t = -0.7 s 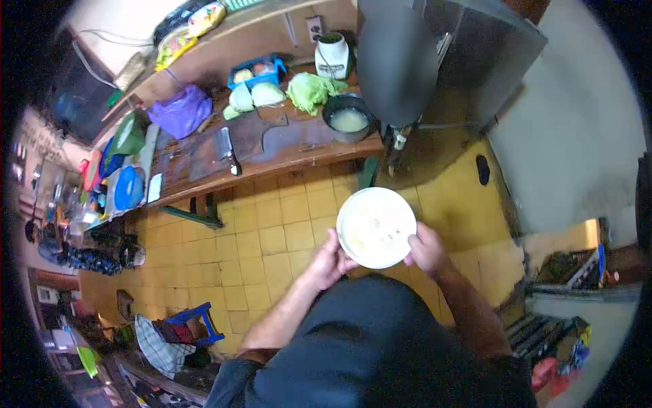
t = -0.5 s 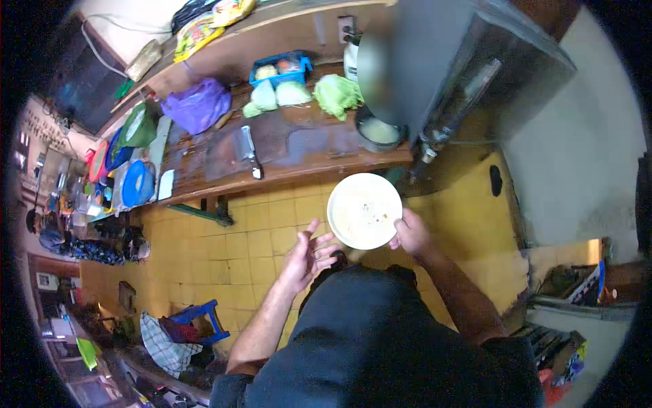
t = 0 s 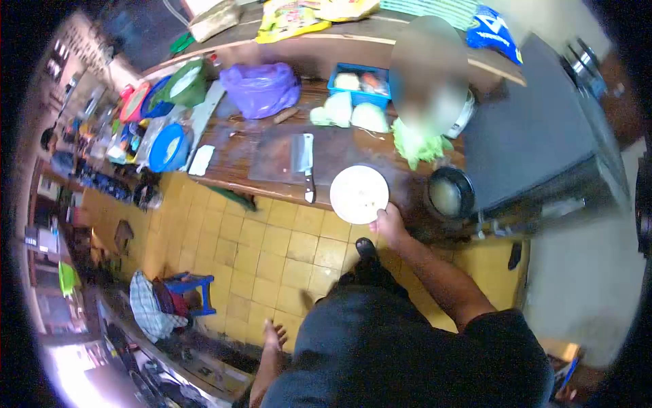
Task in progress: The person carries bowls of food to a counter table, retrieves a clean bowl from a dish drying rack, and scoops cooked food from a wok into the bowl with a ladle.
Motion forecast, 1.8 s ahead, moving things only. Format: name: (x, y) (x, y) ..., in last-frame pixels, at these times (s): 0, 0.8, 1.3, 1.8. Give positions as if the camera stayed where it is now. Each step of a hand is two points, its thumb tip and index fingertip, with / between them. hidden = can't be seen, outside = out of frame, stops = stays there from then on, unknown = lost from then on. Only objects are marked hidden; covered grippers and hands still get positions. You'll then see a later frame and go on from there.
white bowl of food: (360, 194) (346, 177) hidden hidden
left hand: (266, 316)/(272, 317) (301, 368)/(308, 360) outside/(375, 403) (397, 358)/(394, 346)
right hand: (377, 209)/(372, 206) (353, 193)/(353, 204) (268, 387)/(276, 384) outside

